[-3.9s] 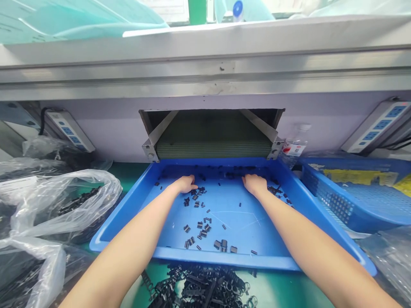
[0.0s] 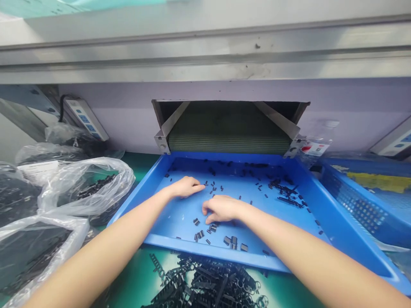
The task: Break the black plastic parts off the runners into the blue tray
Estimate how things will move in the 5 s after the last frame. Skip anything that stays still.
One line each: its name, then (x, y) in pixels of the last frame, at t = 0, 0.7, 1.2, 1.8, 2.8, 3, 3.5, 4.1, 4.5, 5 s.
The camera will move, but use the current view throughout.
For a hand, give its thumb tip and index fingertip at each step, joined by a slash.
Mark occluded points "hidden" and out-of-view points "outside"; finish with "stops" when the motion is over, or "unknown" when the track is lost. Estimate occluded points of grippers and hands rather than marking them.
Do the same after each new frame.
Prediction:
handful of small black plastic clips: (196, 187) (197, 211) (190, 193) (203, 228) (219, 197) (214, 190) (224, 201) (212, 186) (230, 210) (227, 205)
handful of small black plastic clips: (209, 211) (214, 214) (217, 216) (234, 219) (252, 199) (248, 196) (232, 204) (248, 198) (236, 211) (250, 209)
left hand: (204, 188)/(195, 196) (202, 218)/(193, 219) (202, 184)/(198, 191) (203, 230)/(201, 233) (226, 197)/(222, 205) (224, 187)/(226, 185) (224, 202)/(223, 202) (219, 180)/(220, 185) (231, 212)/(230, 213) (230, 207)/(226, 209)
right hand: (208, 226)/(209, 220) (217, 222)/(218, 221) (216, 220)/(220, 221) (235, 225)/(242, 224) (250, 203)/(256, 206) (244, 197)/(248, 202) (232, 208)/(229, 205) (242, 197)/(243, 200) (232, 220)/(240, 222) (245, 211)/(254, 213)

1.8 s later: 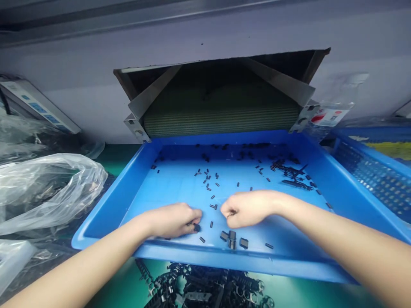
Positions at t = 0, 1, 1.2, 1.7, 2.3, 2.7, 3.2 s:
handful of small black plastic clips: (194, 225) (212, 187) (204, 180) (218, 190) (201, 176) (226, 201) (222, 195)
handful of small black plastic clips: (230, 213) (251, 186) (247, 183) (228, 194) (247, 186) (233, 201) (249, 198)
left hand: (195, 228)/(192, 231) (220, 187)/(216, 196) (216, 176)/(219, 173) (219, 192)/(217, 192) (209, 167)/(212, 174) (227, 204)/(226, 204) (226, 197)/(221, 200)
right hand: (232, 220)/(239, 219) (250, 190)/(256, 194) (242, 184)/(247, 190) (229, 199)/(225, 195) (239, 184)/(241, 189) (228, 213)/(238, 213) (243, 201)/(255, 204)

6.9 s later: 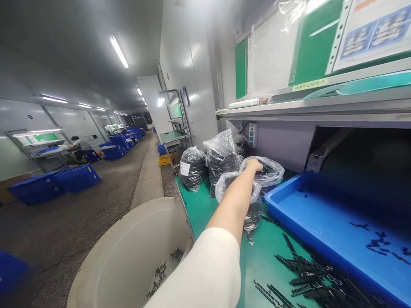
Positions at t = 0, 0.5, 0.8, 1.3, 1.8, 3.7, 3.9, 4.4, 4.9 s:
few small black plastic pieces: hidden hidden hidden (391, 249) outside hidden outside (279, 160) hidden

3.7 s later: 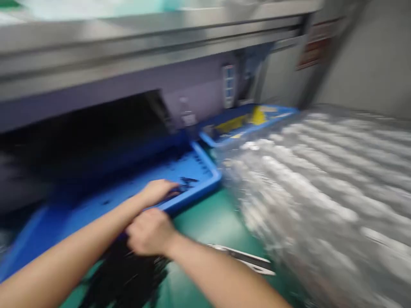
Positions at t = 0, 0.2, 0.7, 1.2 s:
few small black plastic pieces: (173, 191) (140, 190) outside hidden
left hand: (174, 197)/(173, 194) (145, 193)/(145, 194) outside (68, 214)/(67, 209)
right hand: (118, 243)/(129, 241) (123, 232)/(117, 235) (116, 237)/(112, 241) (117, 239)/(110, 243)

